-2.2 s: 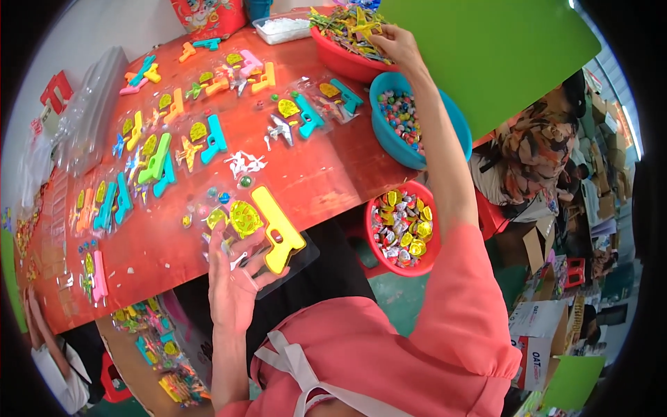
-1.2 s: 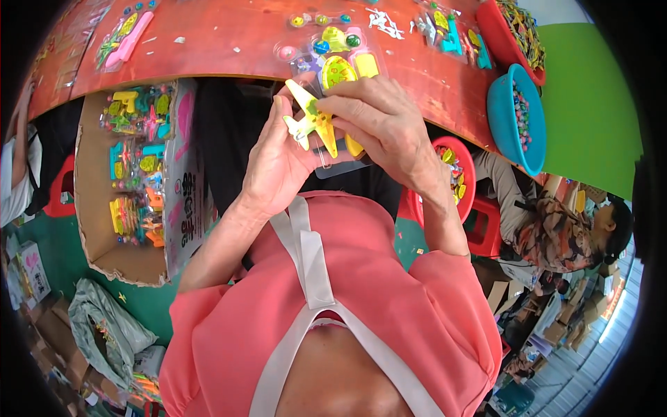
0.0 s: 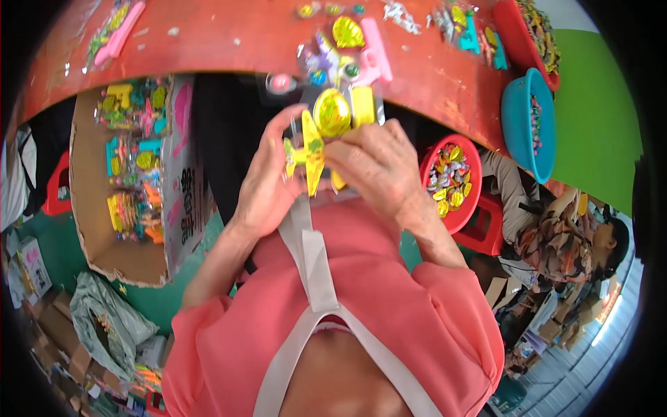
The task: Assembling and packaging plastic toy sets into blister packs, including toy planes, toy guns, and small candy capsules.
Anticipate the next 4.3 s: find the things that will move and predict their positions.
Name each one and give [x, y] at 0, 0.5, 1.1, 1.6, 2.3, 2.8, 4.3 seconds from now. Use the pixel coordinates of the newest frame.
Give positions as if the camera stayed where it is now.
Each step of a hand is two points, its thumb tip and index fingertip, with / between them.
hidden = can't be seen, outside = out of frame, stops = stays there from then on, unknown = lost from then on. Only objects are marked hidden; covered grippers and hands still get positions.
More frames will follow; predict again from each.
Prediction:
yellow toy plane: [310, 153] [301, 155] [300, 168] [303, 171] [299, 169] [293, 166] [321, 50]
blister pack with yellow gun: [331, 127] [329, 124] [328, 144] [332, 148] [326, 143] [319, 141] [349, 37]
left hand: [267, 133]/[302, 109] [316, 166]/[299, 109] [311, 180]/[299, 122] [313, 186]/[303, 127] [310, 180]/[299, 121] [304, 177]/[292, 116] [303, 52]/[298, 32]
right hand: [339, 176]/[333, 149] [331, 173]/[321, 153] [357, 110]/[366, 84] [342, 93]/[343, 81] [333, 79]/[329, 65] [317, 79]/[302, 73] [388, 28]/[385, 9]

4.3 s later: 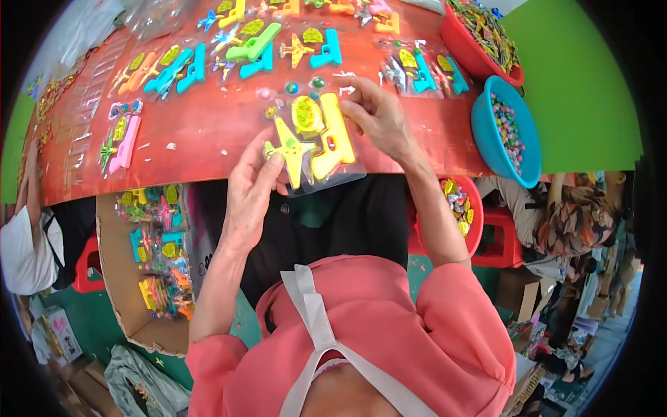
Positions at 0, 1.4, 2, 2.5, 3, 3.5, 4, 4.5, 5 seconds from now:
yellow toy plane: [291, 150] [301, 140] [301, 140] [301, 140] [301, 140] [301, 140] [301, 140] [301, 140] hidden
blister pack with green gun: [248, 40] [263, 35] [292, 203] [316, 238] [315, 242] [316, 239] [313, 231] [324, 154] [279, 145]
left hand: [276, 156]/[271, 134] [197, 80]/[215, 77] [263, 216]/[269, 181] [290, 259]/[292, 224] [290, 261]/[295, 224] [295, 260]/[299, 222] [294, 250]/[292, 211] [278, 157]/[283, 136] [246, 133]/[237, 112]
right hand: [344, 107]/[337, 88] [297, 8]/[293, 13] [332, 134]/[323, 131] [357, 208]/[360, 184] [351, 202]/[343, 190] [326, 212]/[330, 188] [356, 176]/[361, 155] [348, 89]/[342, 78] [324, 48]/[322, 40]

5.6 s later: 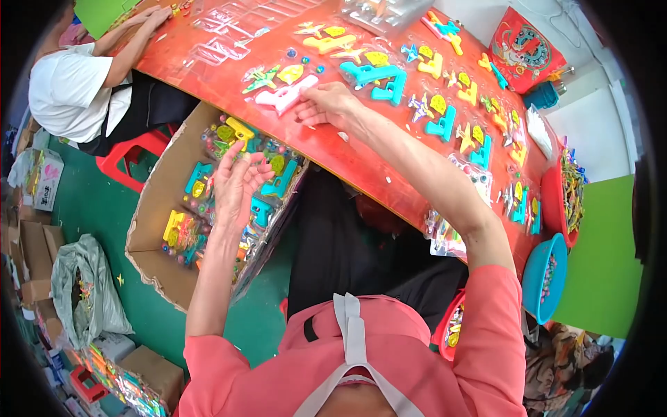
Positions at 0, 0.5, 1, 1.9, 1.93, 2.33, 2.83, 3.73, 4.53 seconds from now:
blister pack with pink gun and green plane: [286, 83] [283, 165] [355, 260] [396, 282] stops
left hand: [247, 154]/[246, 143] [224, 159]/[266, 151] [322, 249]/[333, 222] [369, 269]/[382, 247] [368, 269]/[381, 247] [370, 271]/[384, 249] [369, 272]/[383, 252] [365, 269]/[377, 248] [365, 267]/[379, 246]
right hand: [300, 90]/[299, 100] [315, 158]/[320, 166] [410, 234]/[414, 225] [407, 250]/[414, 239] [408, 249]/[415, 238] [413, 239]/[415, 233] [401, 251]/[406, 236] [380, 246]/[385, 231] [402, 249]/[413, 238]

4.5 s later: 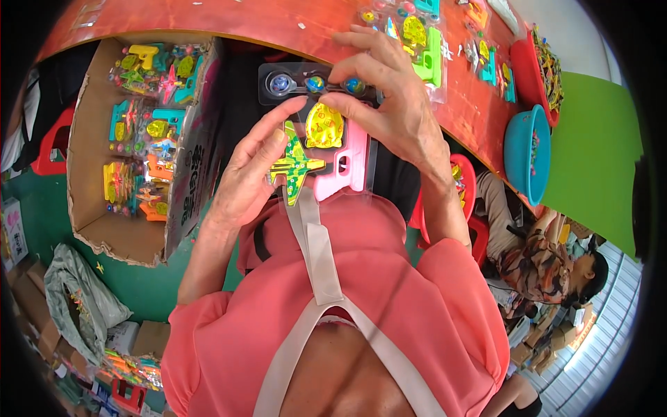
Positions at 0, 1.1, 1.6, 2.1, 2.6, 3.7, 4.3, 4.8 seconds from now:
blister pack with pink gun and green plane: [321, 140] [318, 130] [322, 110] [408, 36] [392, 41] [119, 119] stops
left hand: [283, 131]/[303, 104] [273, 119]/[292, 95] [283, 92]/[304, 78] [373, 9]/[364, 2] [384, 14]/[361, 28] [103, 122]/[109, 98] [108, 125]/[101, 104] [128, 131]/[115, 113]
right hand: [332, 98]/[342, 80] [379, 84]/[387, 68] [392, 109]/[397, 102] [445, 55]/[439, 62] [438, 52]/[420, 49] [141, 97]/[151, 89] [128, 120]/[127, 119] [128, 112]/[130, 112]

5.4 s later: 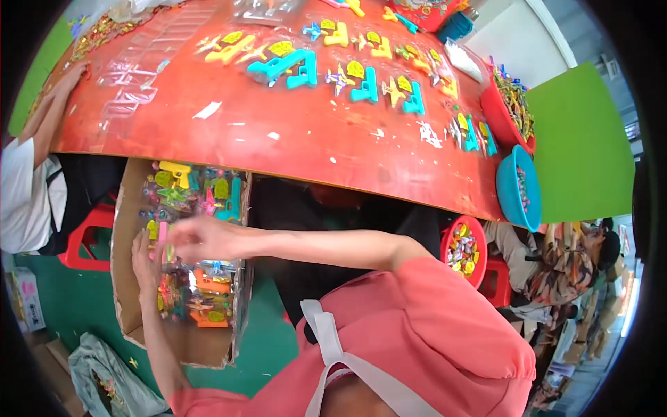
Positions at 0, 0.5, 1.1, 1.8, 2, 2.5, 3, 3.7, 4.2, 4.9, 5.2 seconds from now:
blister pack with teal gun and orange plane: [275, 59] [275, 59] [256, 72] [338, 161] [353, 162] [352, 176] stops
blister pack with teal gun and white plane: [462, 130] [462, 130] [461, 131] [440, 172] stops
blister pack with teal gun and red-white plane: [484, 137] [484, 137] [484, 137] [484, 137] [484, 137] [484, 137] [480, 138] [470, 163] stops
handful of mostly blue and green candy capsules: hidden hidden hidden hidden hidden hidden hidden hidden [522, 185] [541, 194] [542, 195]
left hand: [159, 246]/[146, 231] [219, 69]/[213, 79] [219, 96]/[214, 97] [317, 192]/[305, 192] [335, 193]/[326, 194] [333, 212]/[326, 210] [349, 252]/[346, 246] [371, 278]/[370, 262] [504, 215]/[505, 205] [515, 194]/[513, 189] [536, 163]/[535, 172]
right hand: [184, 255]/[173, 244] [425, 189]/[417, 184] [450, 141]/[456, 130] [440, 179]/[447, 165] [455, 161]/[459, 150] [443, 147]/[446, 140] [466, 143]/[472, 137] [519, 182]/[524, 178] [516, 183]/[516, 181] [548, 187]/[543, 182] [549, 186]/[544, 183]

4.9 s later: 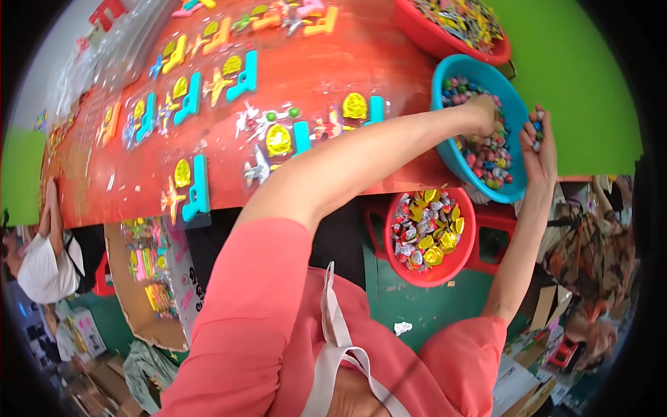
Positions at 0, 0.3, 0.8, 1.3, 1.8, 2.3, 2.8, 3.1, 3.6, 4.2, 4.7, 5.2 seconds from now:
blister pack with teal gun and yellow plane: [232, 75] [232, 75] [232, 75] [232, 75] [232, 75] [232, 75] [232, 75] [229, 79] [235, 89] stops
blister pack with teal gun and blue plane: [139, 118] [139, 118] [139, 118] [139, 118] [139, 118] [139, 118] [139, 118] [139, 118] [139, 118] [139, 118] [139, 118] [132, 148]
handful of mostly yellow and pink candy capsules: hidden [500, 104] [312, 78] [313, 85] [261, 100] [206, 57] [196, 60] [154, 92] [139, 114] hidden hidden hidden
handful of mostly blue and green candy capsules: [536, 128] [534, 131] [396, 86] [393, 77] [394, 78] [269, 32] [253, 29] [247, 39] [239, 57] hidden hidden hidden
left hand: [492, 133]/[490, 125] [504, 76]/[507, 92] [342, 54]/[338, 62] [336, 64]/[337, 70] [264, 83]/[275, 75] [207, 47]/[210, 35] [199, 42]/[201, 35] [155, 73]/[160, 66] [139, 87]/[145, 88] [161, 77]/[164, 73] [124, 122]/[129, 114] [130, 162]/[134, 155]
right hand: [546, 113]/[536, 107] [545, 113]/[534, 108] [375, 79]/[383, 78] [374, 79]/[386, 77] [370, 77]/[378, 79] [247, 40]/[256, 44] [232, 36]/[236, 36] [229, 83]/[230, 78] [226, 69]/[233, 61] [171, 59]/[178, 55] [148, 65]/[157, 66] [152, 144]/[152, 137]

